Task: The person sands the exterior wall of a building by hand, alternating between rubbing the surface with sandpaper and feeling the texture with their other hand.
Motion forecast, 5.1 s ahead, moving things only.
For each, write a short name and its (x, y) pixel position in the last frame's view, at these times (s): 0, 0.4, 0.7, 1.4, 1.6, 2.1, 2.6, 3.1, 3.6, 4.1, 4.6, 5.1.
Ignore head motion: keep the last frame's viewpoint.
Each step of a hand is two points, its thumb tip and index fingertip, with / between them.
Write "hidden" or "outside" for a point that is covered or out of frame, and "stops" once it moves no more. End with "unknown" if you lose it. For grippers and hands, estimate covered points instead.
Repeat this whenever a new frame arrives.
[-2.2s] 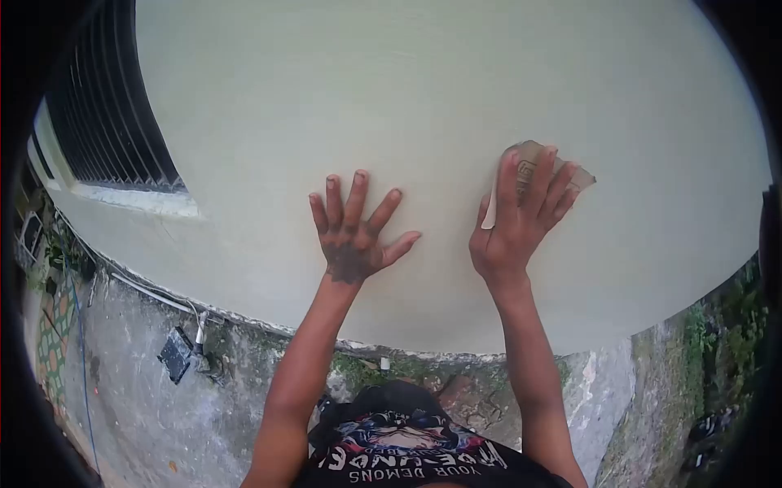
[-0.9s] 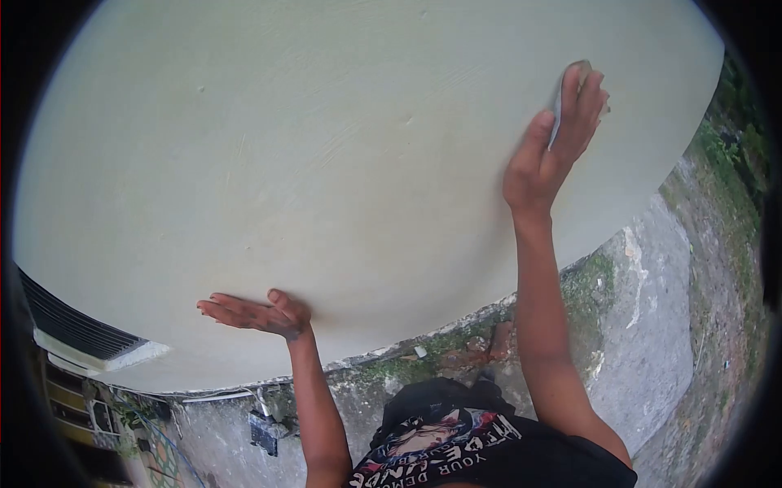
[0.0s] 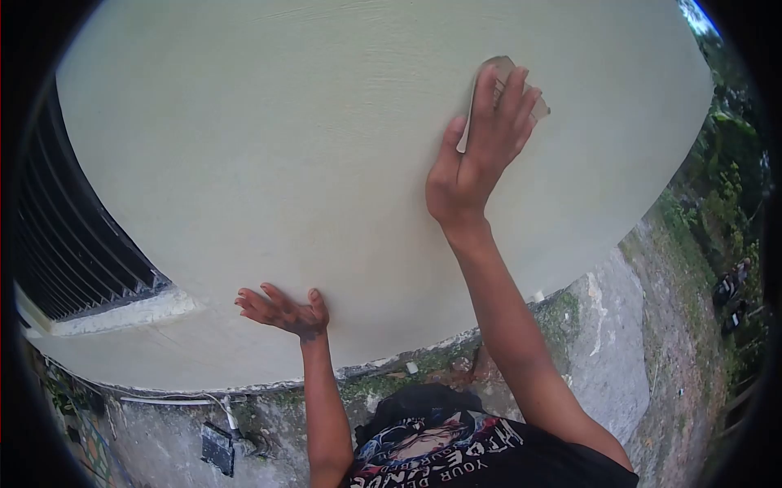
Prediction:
brown sandpaper sheet: (501, 100) (262, 267) (502, 149) (567, 212) (509, 145) (283, 300) (576, 152) (593, 231) (550, 130) (555, 181) (633, 210) (669, 153)
left hand: (310, 287)/(258, 282) (271, 307)/(232, 310) (390, 242)/(323, 240) (420, 262)/(392, 244) (359, 284)/(311, 286) (284, 332)/(256, 337) (505, 236)/(489, 210) (537, 215)/(530, 195) (502, 275)/(489, 260) (525, 248)/(498, 230) (599, 203)/(598, 188) (586, 215)/(588, 199)
right hand: (452, 121)/(485, 65) (269, 303)/(233, 287) (486, 179)/(478, 137) (563, 216)/(578, 203) (480, 183)/(482, 129) (306, 319)/(267, 314) (556, 173)/(571, 135) (595, 227)/(597, 225) (536, 163)/(539, 120) (551, 196)/(549, 182) (633, 208)/(636, 204) (667, 153)/(671, 146)

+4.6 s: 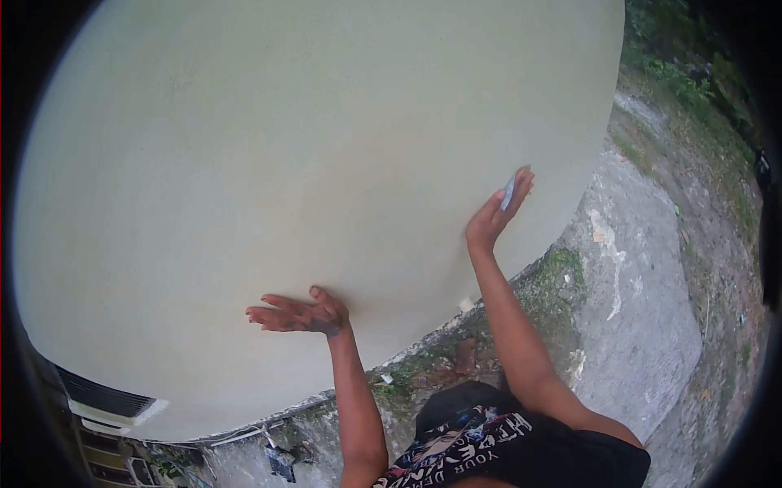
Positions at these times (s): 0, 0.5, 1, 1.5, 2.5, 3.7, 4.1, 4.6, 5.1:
brown sandpaper sheet: (512, 190) (474, 47) (302, 283) (535, 34) (394, 69) (598, 154) (590, 29) (295, 225) (590, 19)
left hand: (314, 288)/(263, 295) (330, 293)/(288, 295) (323, 321)/(288, 327) (429, 186)/(369, 188) (479, 212)/(450, 196) (526, 151)/(497, 148) (433, 211)/(387, 206) (387, 238)/(330, 252) (492, 149)/(439, 151)
right hand: (502, 191)/(523, 171) (455, 58)/(480, 20) (319, 287)/(277, 298) (502, 62)/(508, 12) (391, 120)/(344, 69) (596, 148)/(597, 152) (578, 43)/(587, 17) (311, 273)/(270, 257) (567, 37)/(575, 2)

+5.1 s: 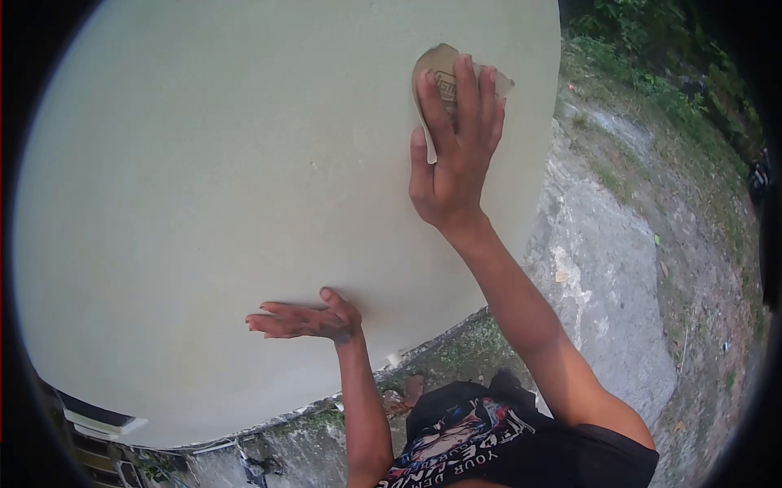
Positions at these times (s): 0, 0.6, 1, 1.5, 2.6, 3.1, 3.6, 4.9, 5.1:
brown sandpaper sheet: (455, 93) (500, 174) (244, 307) (216, 330) (392, 262) (199, 365) (420, 217) (178, 375) (164, 341)
left hand: (319, 293)/(257, 309) (375, 286)/(332, 281) (267, 349)/(234, 351) (266, 352)/(234, 357) (257, 370)/(230, 360) (214, 383)/(189, 378) (242, 354)/(203, 359) (207, 386)/(181, 387) (201, 386)/(175, 388)
right hand: (416, 132)/(413, 74) (483, 183)/(509, 155) (247, 324)/(212, 306) (227, 338)/(195, 340) (374, 266)/(413, 232) (204, 373)/(184, 366) (399, 221)/(433, 179) (186, 374)/(160, 373) (174, 351)/(144, 342)

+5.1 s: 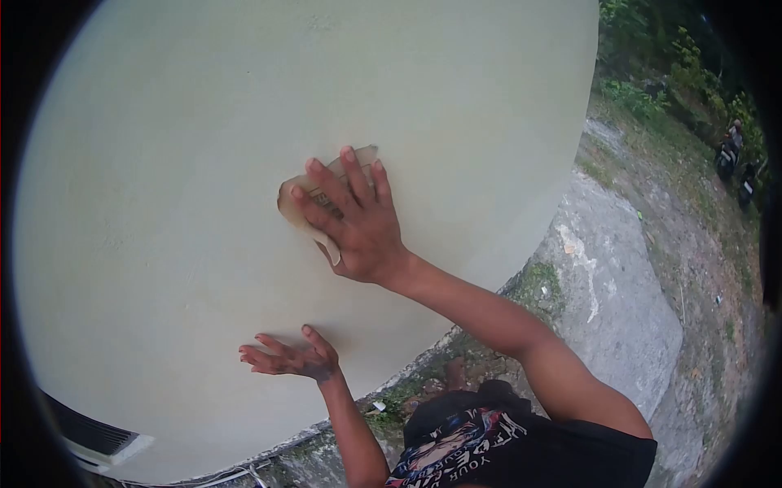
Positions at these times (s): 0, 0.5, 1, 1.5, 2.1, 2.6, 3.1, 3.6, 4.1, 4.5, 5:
brown sandpaper sheet: (326, 195) (501, 231) (363, 230) (202, 379) (415, 232) (427, 288) (201, 373) (152, 415) (248, 327) (344, 332) (234, 366)
left hand: (302, 328)/(254, 336) (331, 293)/(278, 299) (221, 381)/(184, 389) (222, 392)/(190, 395) (244, 360)/(205, 376) (244, 376)/(199, 379) (192, 409)/(167, 412) (220, 412)/(193, 412) (185, 395)/(157, 405) (230, 381)/(189, 386) (175, 423)/(154, 427)
right hand: (319, 228)/(288, 191) (500, 224)/(510, 222) (346, 241)/(380, 197) (215, 379)/(183, 382) (396, 236)/(425, 199) (419, 285)/(440, 271) (211, 376)/(181, 372) (165, 418)/(144, 420) (242, 328)/(236, 297) (334, 334)/(353, 309) (222, 370)/(238, 349)

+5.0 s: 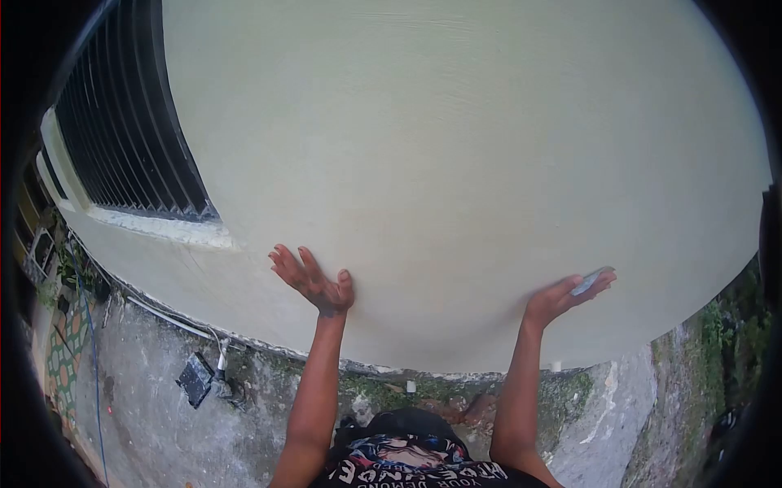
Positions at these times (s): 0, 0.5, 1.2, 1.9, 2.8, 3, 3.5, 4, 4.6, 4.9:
brown sandpaper sheet: (589, 282) (233, 137) (422, 230) (565, 332) (318, 264) (365, 203) (626, 303) (577, 293) (521, 243) (552, 241)
left hand: (346, 267)/(300, 242) (352, 292)/(330, 270) (325, 226)/(271, 195) (548, 268)/(582, 242) (297, 283)/(273, 261) (298, 253)/(266, 223) (538, 266)/(538, 229) (540, 266)/(552, 225) unknown
right hand: (580, 277)/(609, 274) (230, 176)/(201, 137) (407, 244)/(394, 204) (569, 327)/(575, 329) (330, 280)/(284, 265) (369, 224)/(323, 195) (621, 299)/(637, 296) (557, 297)/(579, 277) (498, 257)/(493, 220) (540, 252)/(533, 220)

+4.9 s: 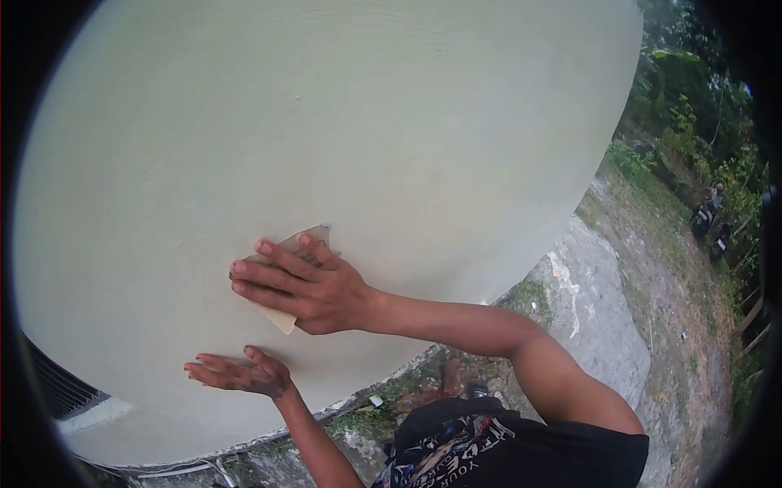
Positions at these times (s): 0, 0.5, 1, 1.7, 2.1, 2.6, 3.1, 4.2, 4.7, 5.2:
brown sandpaper sheet: (286, 274) (554, 189) (568, 154) (466, 176) (577, 169) (586, 142) (558, 132) (594, 174) (599, 112) (545, 147)
left hand: (246, 346)/(194, 357) (475, 209)/(459, 183) (452, 257)/(448, 232) (406, 264)/(353, 272) (539, 172)/(539, 149) (542, 183)/(548, 156) (475, 242)/(450, 243) (585, 141)/(592, 118) (545, 180)/(541, 158) (519, 188)/(487, 191)
right hand: (289, 290)/(236, 281) (550, 188)/(558, 176) (563, 153)/(573, 142) (458, 191)/(444, 164) (570, 170)/(579, 158) (581, 149)/(588, 132) (539, 151)/(551, 115) (595, 170)/(594, 174) (584, 122)/(599, 99) (539, 160)/(543, 146)

